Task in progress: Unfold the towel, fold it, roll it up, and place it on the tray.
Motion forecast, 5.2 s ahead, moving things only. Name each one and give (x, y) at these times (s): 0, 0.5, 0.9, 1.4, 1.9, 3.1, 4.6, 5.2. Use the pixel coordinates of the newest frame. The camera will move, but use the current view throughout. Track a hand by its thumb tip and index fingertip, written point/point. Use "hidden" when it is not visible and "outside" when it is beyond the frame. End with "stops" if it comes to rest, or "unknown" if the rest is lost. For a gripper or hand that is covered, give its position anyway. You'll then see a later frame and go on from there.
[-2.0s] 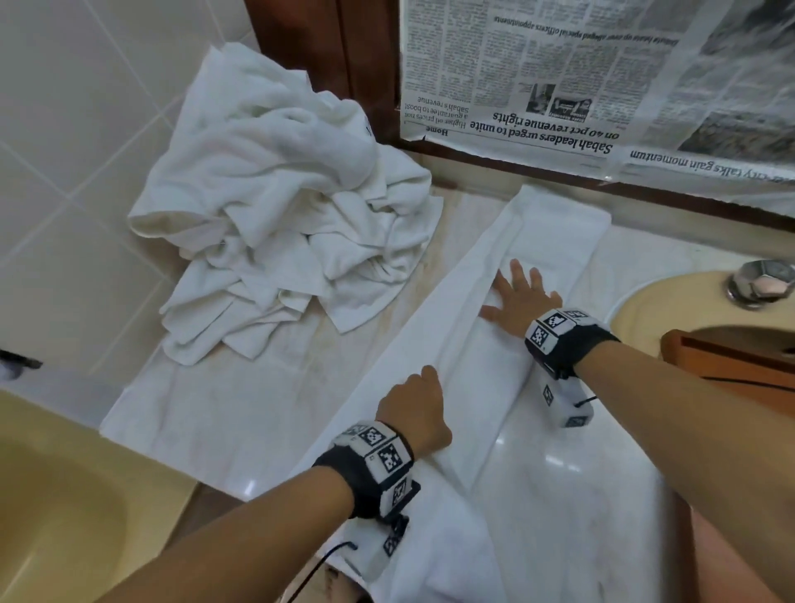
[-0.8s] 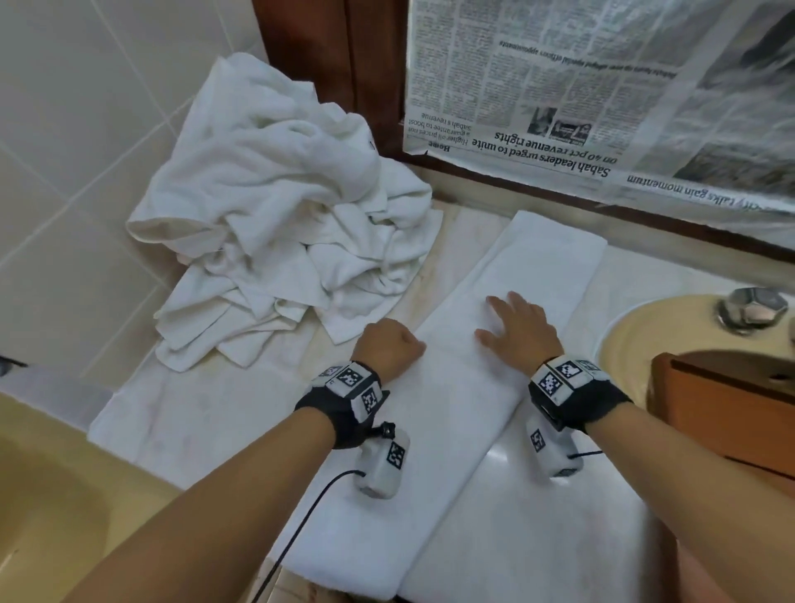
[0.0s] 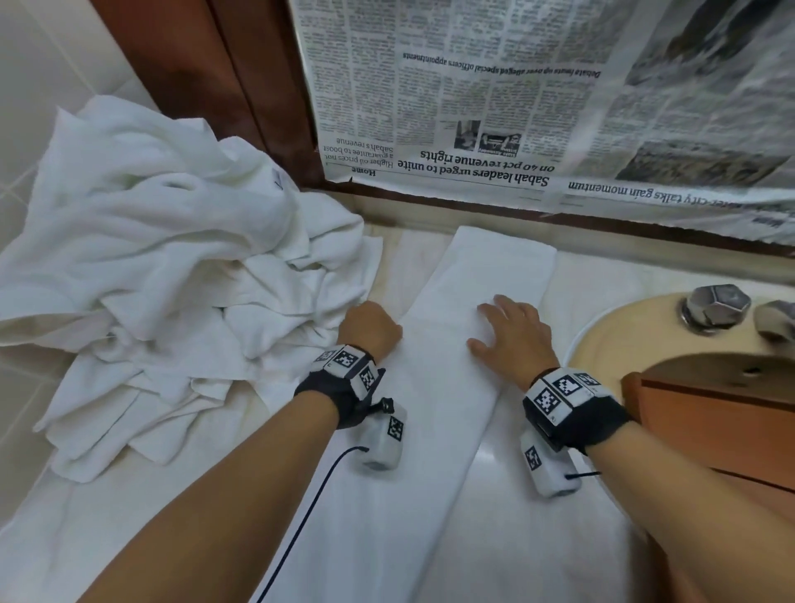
white hand towel: (429, 404) (446, 384) (444, 388) (408, 433) (412, 435) (428, 429) (425, 432) (445, 409)
left hand: (396, 325)/(387, 336) (430, 284)/(427, 283) (429, 311)/(413, 293) (367, 397)/(356, 389) (353, 417)/(337, 417) (317, 474)/(308, 484) (283, 542)/(245, 552) (369, 544)/(376, 474)
right hand: (470, 337)/(481, 304) (477, 341)/(481, 307) (480, 345)/(484, 309) (389, 421)/(393, 369) (394, 435)/(398, 374) (374, 447)/(377, 395) (353, 484)/(354, 429) (385, 519)/(405, 446)

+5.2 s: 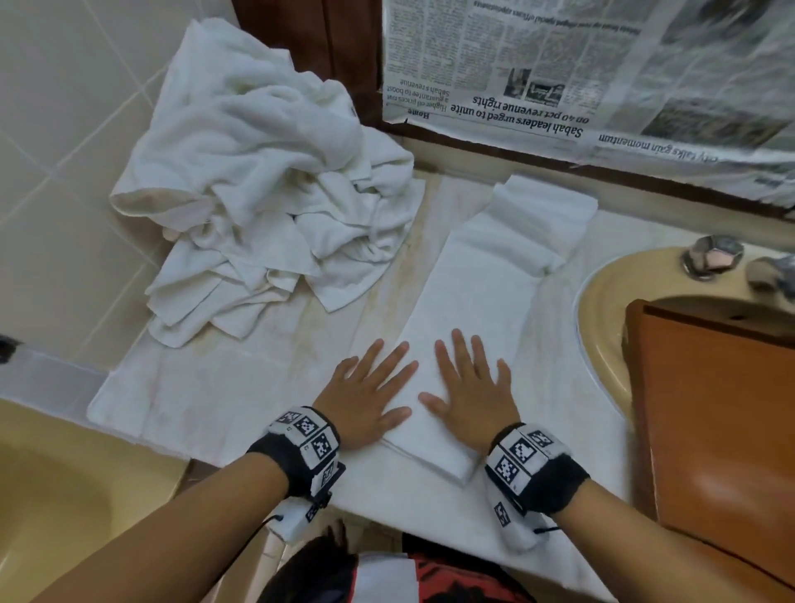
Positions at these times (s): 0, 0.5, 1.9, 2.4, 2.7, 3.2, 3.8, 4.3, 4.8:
white hand towel: (478, 311) (464, 322) (461, 363) (478, 366) (487, 372) (486, 375) (489, 374) stops
left hand: (409, 408)/(415, 361) (408, 413)/(415, 365) (374, 465)/(393, 422) (423, 515)/(428, 481) (412, 509)/(413, 488) (401, 480)/(405, 481) (403, 490)/(399, 478) (409, 459)/(397, 441) (395, 501)/(407, 482)
right hand: (423, 392)/(440, 343) (409, 424)/(448, 384) (454, 536)/(446, 498) (490, 521)/(483, 507) (511, 527)/(508, 514) (509, 522)/(505, 503) (501, 525)/(495, 507) (506, 495)/(514, 486) (489, 509)/(491, 480)

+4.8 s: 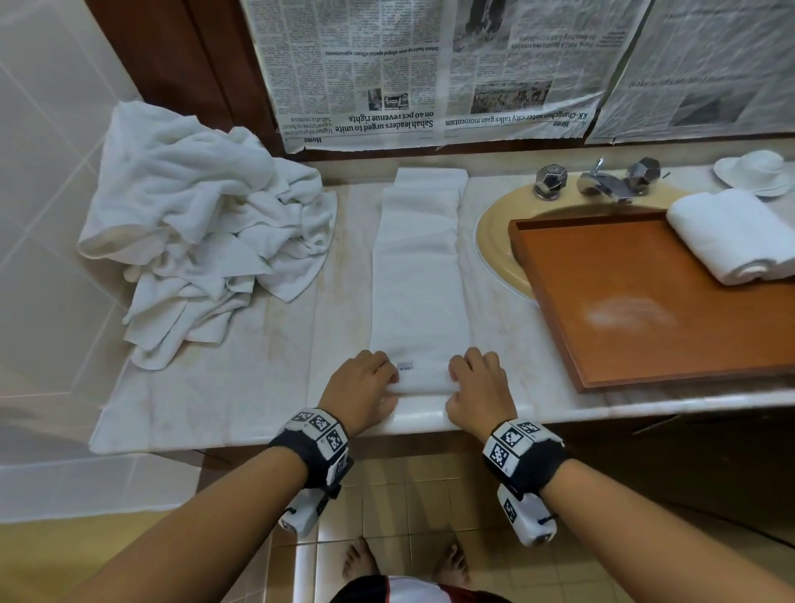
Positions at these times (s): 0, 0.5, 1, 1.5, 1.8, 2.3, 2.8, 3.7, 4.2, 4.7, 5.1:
white hand towel: (420, 286) (421, 287) (422, 283) (421, 284) (425, 289) (427, 285) (429, 282) (433, 296) (434, 289) (425, 303) (423, 303)
left hand: (385, 414)/(388, 393) (390, 385)/(388, 377) (379, 390)/(399, 382) (392, 395)/(397, 374) (398, 377)/(404, 369) (404, 374)/(417, 366) (411, 392)/(421, 373) (423, 396)/(426, 382) (420, 387)/(420, 378) (424, 370)/(421, 361) (409, 415)/(419, 380)
right hand: (456, 388)/(450, 368) (457, 389)/(456, 382) (458, 367)/(444, 365) (464, 407)/(454, 379) (462, 384)/(451, 369) (468, 360)/(458, 353) (461, 395)/(452, 368) (455, 364)/(450, 352) (443, 407)/(451, 379) (444, 370)/(442, 366) (441, 391)/(443, 375)

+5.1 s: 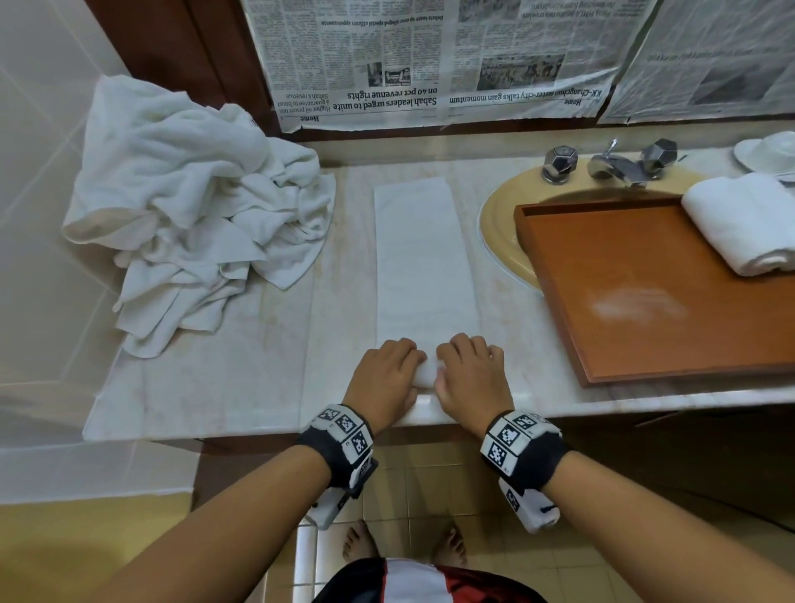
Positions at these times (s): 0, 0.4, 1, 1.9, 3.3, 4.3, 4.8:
white hand towel: (424, 292) (422, 302) (418, 301) (421, 324) (419, 326) (418, 328) (414, 337)
left hand: (407, 407)/(417, 372) (412, 377)/(413, 350) (401, 366)/(411, 353) (405, 380)/(414, 360) (401, 359)/(411, 364) (400, 352)/(409, 347) (395, 388)/(391, 344)
right hand: (440, 384)/(443, 367) (438, 380)/(436, 357) (448, 380)/(433, 365) (439, 393)/(432, 375) (436, 353)/(439, 345) (443, 336)/(439, 334) (435, 391)/(440, 347)

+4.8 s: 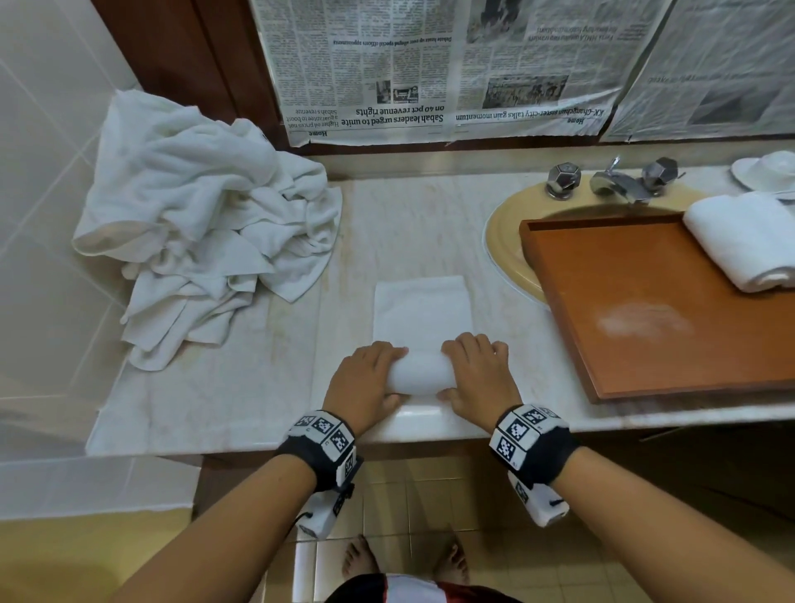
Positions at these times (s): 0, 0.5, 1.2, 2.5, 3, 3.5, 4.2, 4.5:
white hand towel: (422, 351) (421, 375) (428, 369) (433, 370) (437, 362) (453, 352) (599, 268) (702, 233)
left hand: (404, 402)/(399, 358) (402, 382)/(398, 359) (425, 395)/(423, 345) (421, 329)/(422, 347) (428, 311)/(427, 335) (441, 305)/(445, 324) (515, 276)/(497, 270) (566, 267)/(512, 259)
right hand: (443, 406)/(449, 361) (428, 390)/(438, 378) (426, 397)/(440, 352) (438, 400)/(449, 355) (445, 394)/(459, 361) (463, 380)/(477, 360) (596, 292)/(599, 275) (687, 244)/(720, 237)

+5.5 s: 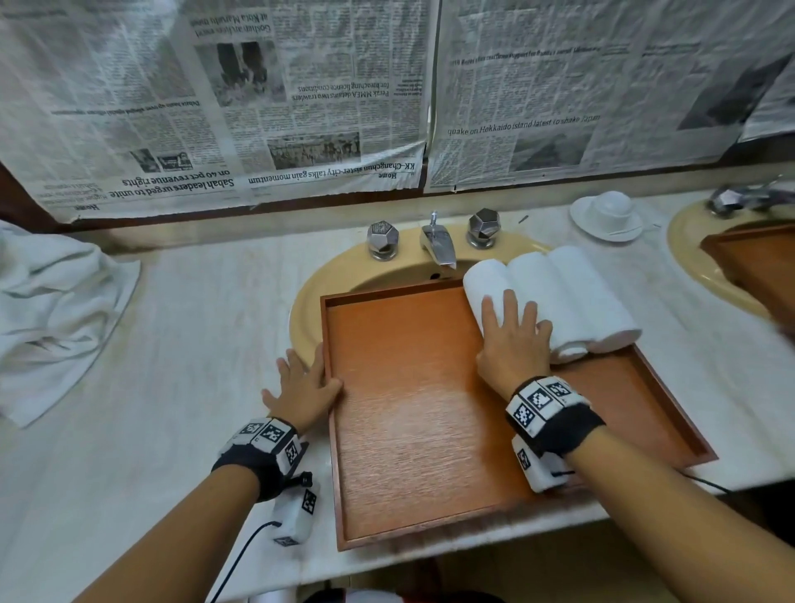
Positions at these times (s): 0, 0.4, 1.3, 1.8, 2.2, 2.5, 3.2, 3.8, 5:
white hand towel: (494, 302) (494, 299) hidden hidden hidden hidden (175, 341) stops
white hand towel: outside outside outside outside outside outside (164, 324) (236, 315) (243, 336)
left hand: (341, 381)/(321, 340) (347, 374)/(321, 343) (20, 431)/(35, 411) outside outside outside outside outside (152, 371)/(145, 345)
right hand: (489, 343)/(489, 297) (489, 337)/(487, 297) (152, 403)/(184, 361) (148, 401)/(182, 360) (146, 398)/(181, 359) (80, 388)/(140, 362) outside (102, 230)/(98, 244) (244, 381)/(259, 385)

